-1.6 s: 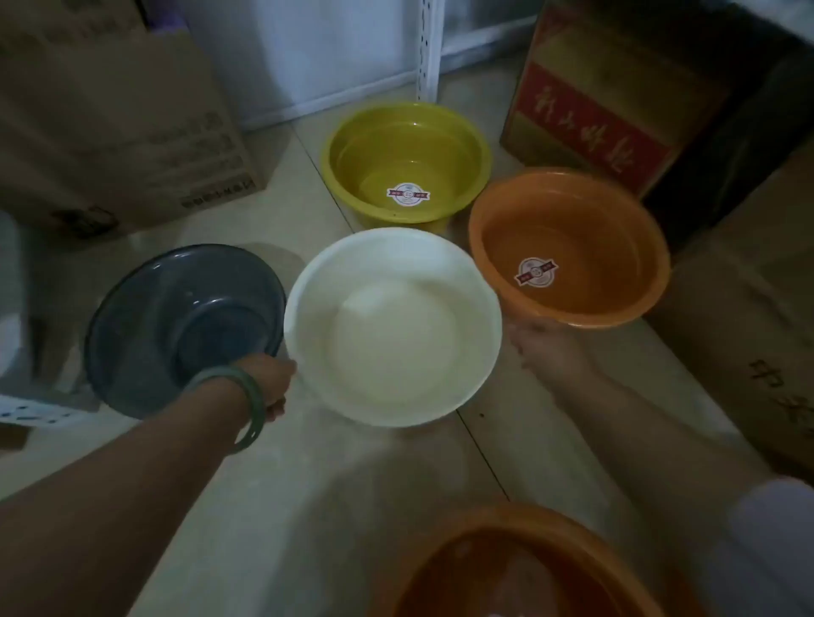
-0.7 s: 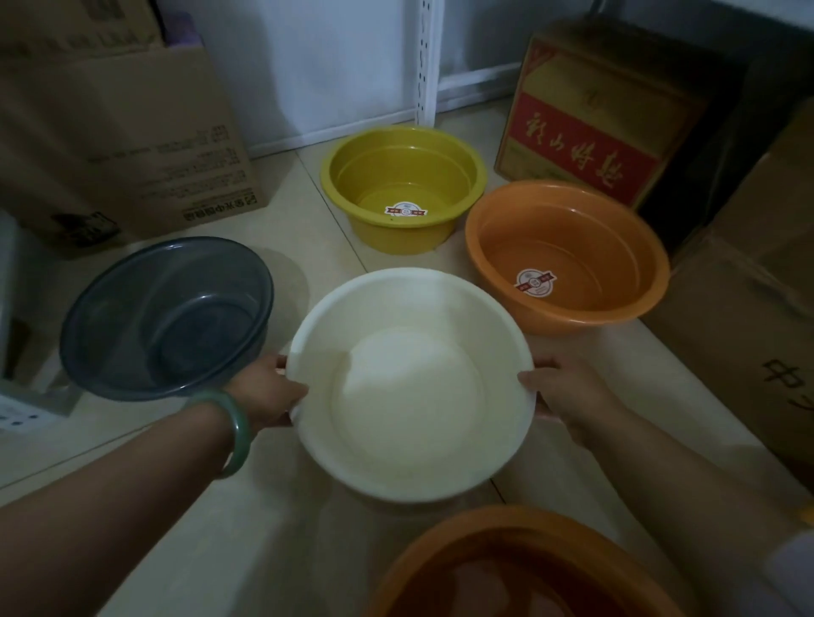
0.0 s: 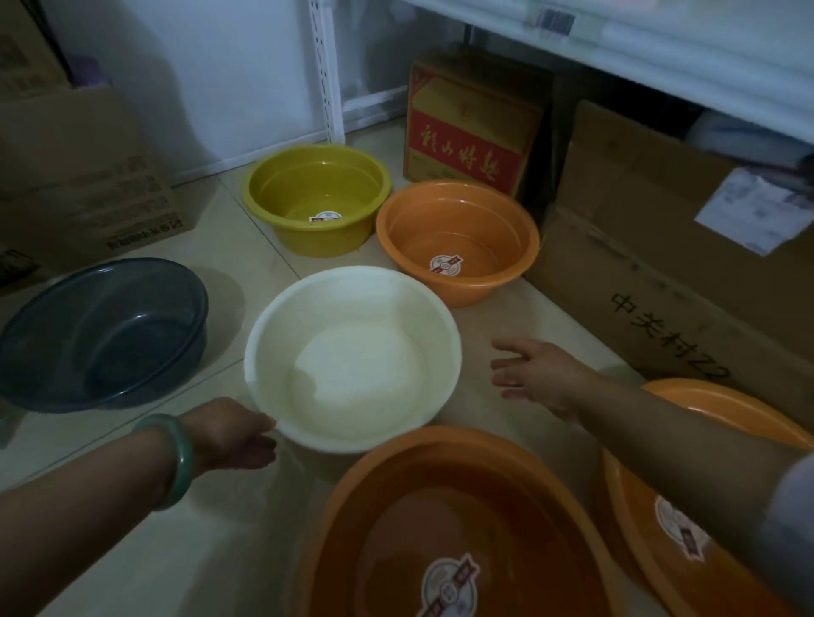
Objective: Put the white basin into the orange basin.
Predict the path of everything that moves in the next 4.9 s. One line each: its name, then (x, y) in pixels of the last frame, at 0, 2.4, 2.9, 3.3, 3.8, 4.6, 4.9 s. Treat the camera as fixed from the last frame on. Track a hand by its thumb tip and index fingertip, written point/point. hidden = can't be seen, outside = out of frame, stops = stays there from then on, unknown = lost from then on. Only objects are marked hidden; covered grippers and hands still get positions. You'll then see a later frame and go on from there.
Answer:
orange plastic basin: (458, 541) (363, 323) (357, 330) (355, 349) (355, 351) (445, 408) (447, 411)
left hand: (271, 426)/(266, 425) (227, 303)/(231, 312) (258, 330)/(247, 306) (261, 347)/(257, 329) (261, 347)/(262, 331) (359, 388)/(353, 369) (362, 385)/(339, 348)
right hand: (496, 377)/(491, 339) (487, 296)/(478, 292) (449, 308)/(441, 295) (440, 326)/(434, 329) (440, 330)/(428, 315) (547, 415)/(543, 398) (545, 405)/(560, 374)

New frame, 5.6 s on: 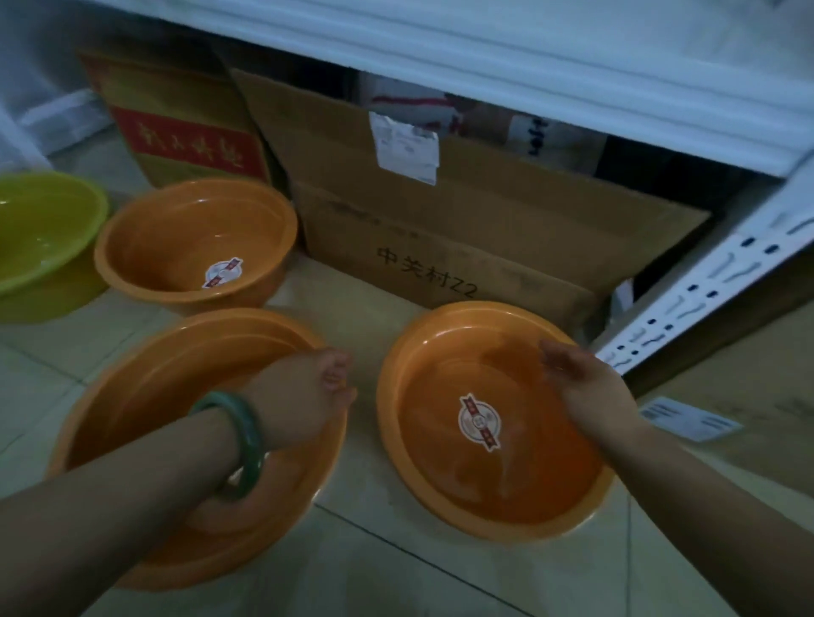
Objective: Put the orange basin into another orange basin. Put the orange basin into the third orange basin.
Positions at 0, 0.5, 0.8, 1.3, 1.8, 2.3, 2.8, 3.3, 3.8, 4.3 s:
orange plastic basin: (499, 420) (488, 419) (488, 417) (354, 344) (203, 416) (229, 432) (245, 410) (242, 407) (253, 415) (253, 415)
left hand: (357, 386)/(355, 349) (408, 395)/(397, 406) (394, 389)/(376, 408) (215, 300)/(199, 303) (22, 434)/outside (75, 458)/(51, 442) (93, 425)/(71, 411) (80, 397)/(54, 408) (10, 317)/(4, 326) (66, 261)/(70, 270)
right hand: (542, 358)/(533, 337) (600, 402)/(595, 388) (602, 383)/(594, 389) (494, 297)/(495, 315) (307, 357)/(303, 337) (308, 385)/(296, 373) (324, 376)/(331, 332) (314, 343)/(344, 293) (286, 245)/(319, 229) (268, 226)/(295, 223)

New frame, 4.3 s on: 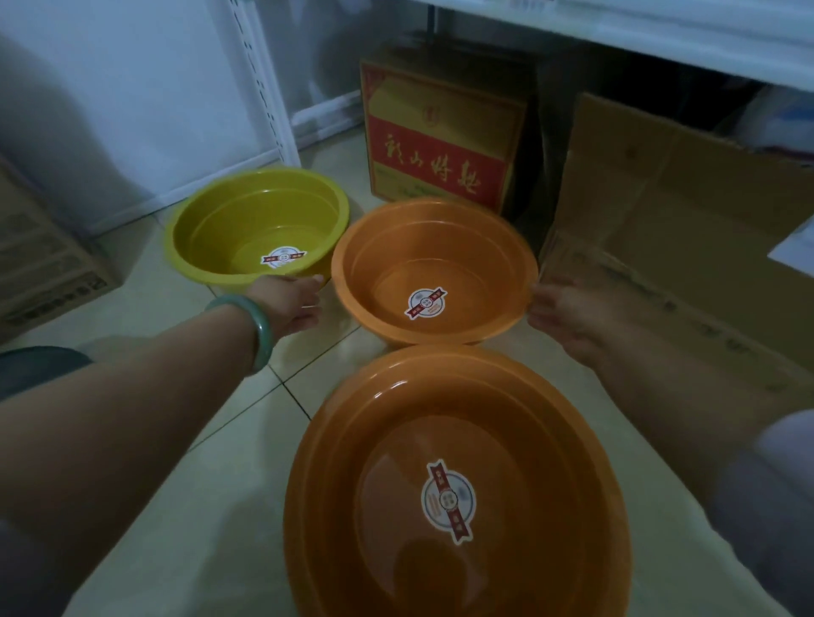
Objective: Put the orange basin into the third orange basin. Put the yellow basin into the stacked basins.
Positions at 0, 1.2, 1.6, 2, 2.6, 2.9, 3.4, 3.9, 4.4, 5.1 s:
orange plastic basin: (434, 272) (412, 223) (429, 320) (453, 477) (452, 499) (450, 497) (397, 462) (366, 443) (396, 438) (396, 438)
yellow plastic basin: (258, 229) (258, 229) (258, 229) (258, 229) (258, 229) (258, 229) (258, 229) (258, 229) (258, 229) (243, 241)
left hand: (325, 279)/(319, 283) (287, 224)/(295, 224) (237, 319)/(247, 297) (292, 474)/(263, 448) (317, 500)/(313, 448) (319, 495)/(321, 444) (256, 467)/(263, 415) (220, 430)/(211, 393) (168, 308)/(164, 305) (182, 268)/(189, 266)
right hand: (524, 284)/(543, 280) (533, 263)/(526, 252) (611, 306)/(600, 280) (631, 488)/(630, 426) (597, 517)/(583, 469) (583, 500)/(583, 435) (508, 462)/(525, 400) (455, 404)/(472, 358) (370, 269)/(390, 246) (318, 254)/(326, 247)

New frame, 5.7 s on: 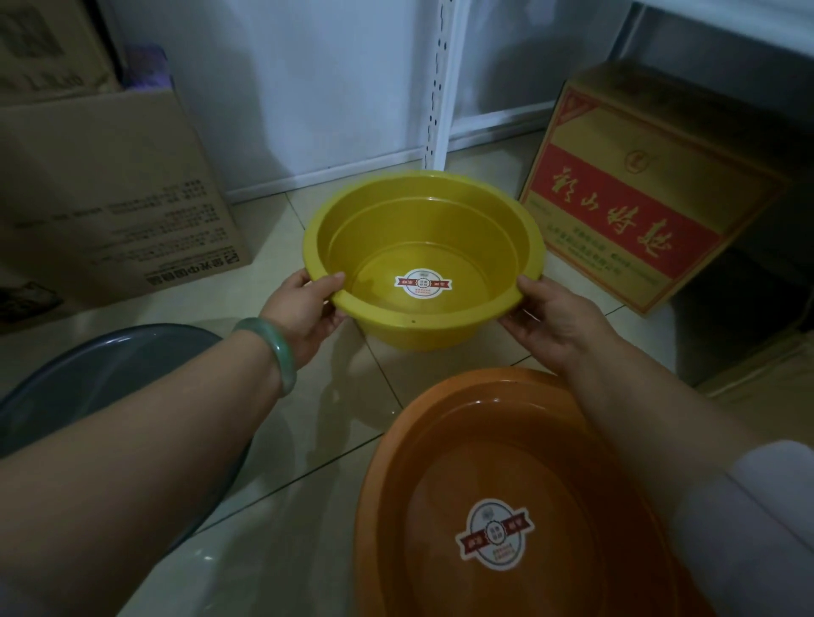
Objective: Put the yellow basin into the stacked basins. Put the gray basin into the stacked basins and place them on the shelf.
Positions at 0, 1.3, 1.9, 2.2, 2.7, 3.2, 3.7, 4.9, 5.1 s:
yellow plastic basin: (424, 257) (597, 590) (547, 584) (539, 571) (571, 542) (626, 511) (619, 505) (473, 450) (473, 450)
translucent gray basin: (102, 382) (102, 382) (102, 382) (102, 382) (102, 382) (102, 382) (102, 382) (207, 418) (225, 406)
left hand: (344, 273)/(341, 268) (417, 575)/(389, 457) (404, 562)/(390, 466) (393, 546)/(391, 459) (437, 502)/(415, 425) (502, 467)/(474, 398) (473, 452)/(433, 404) outside outside/(11, 457)
right hand: (513, 282)/(506, 270) outside/(787, 558) (719, 600)/(705, 527) (713, 599)/(705, 503) (733, 579)/(736, 500) (775, 542)/(795, 485) (771, 509)/outside (241, 414)/(246, 396) (267, 405)/(273, 389)

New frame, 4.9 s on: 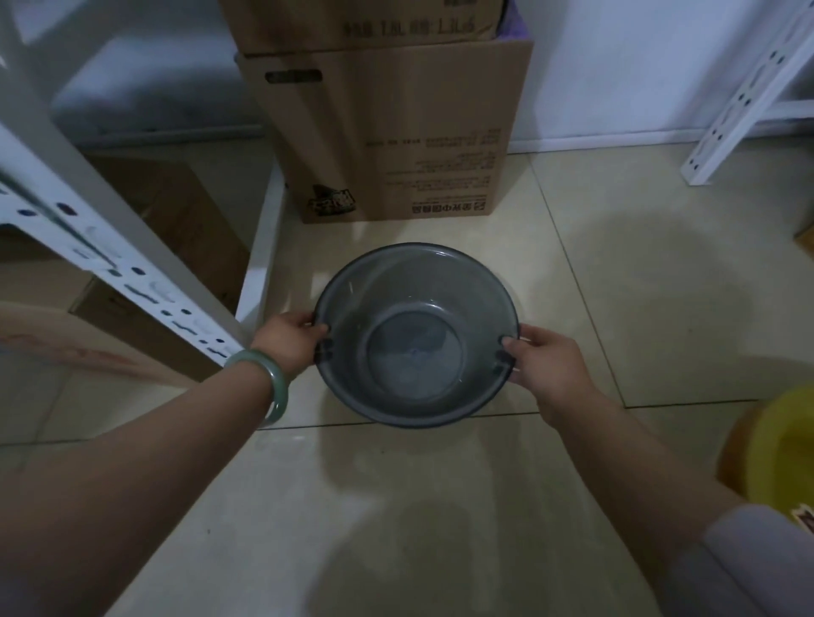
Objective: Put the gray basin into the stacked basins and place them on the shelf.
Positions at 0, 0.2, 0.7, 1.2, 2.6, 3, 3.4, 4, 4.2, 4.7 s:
yellow plastic basin: (782, 458) (782, 458) (782, 458) (782, 458) outside outside outside outside hidden hidden
translucent gray basin: (416, 335) (441, 332) (747, 323) outside outside outside outside outside outside hidden
left hand: (323, 328)/(324, 323) (348, 321)/(351, 312) (608, 256)/(606, 235) outside (801, 486)/(750, 397) (795, 463)/(771, 466) (804, 463)/(788, 469) outside outside unknown
right hand: (505, 342)/(504, 328) (534, 342)/(535, 332) outside outside outside outside outside outside unknown

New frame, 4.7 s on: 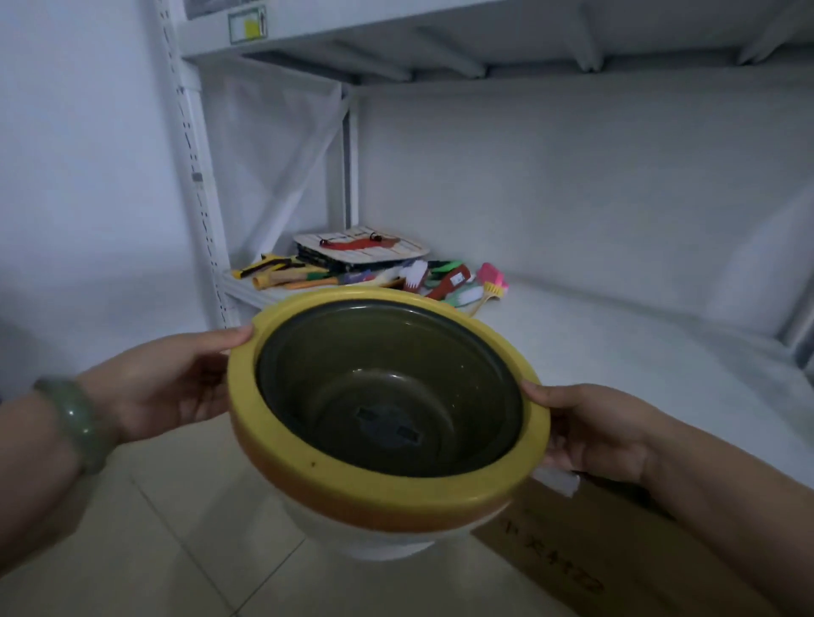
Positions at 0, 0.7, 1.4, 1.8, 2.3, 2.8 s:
white plastic basin: (382, 539) (596, 414) (626, 397) (621, 376) (621, 371) (619, 368)
yellow plastic basin: (388, 399) (632, 303) (660, 294) (655, 283) (653, 281) (653, 276)
translucent gray basin: (389, 388) (614, 307) (648, 302) (649, 290) (647, 287) (648, 283)
left hand: (259, 328)/(276, 349) (505, 268)/(509, 271) (547, 298)/(557, 301) (551, 280)/(562, 272) stops
right hand: (518, 395)/(511, 409) (747, 319)/(716, 332) (781, 358)/(801, 352) (761, 339)/(787, 330) (754, 333)/(781, 324) (753, 331)/(767, 316)

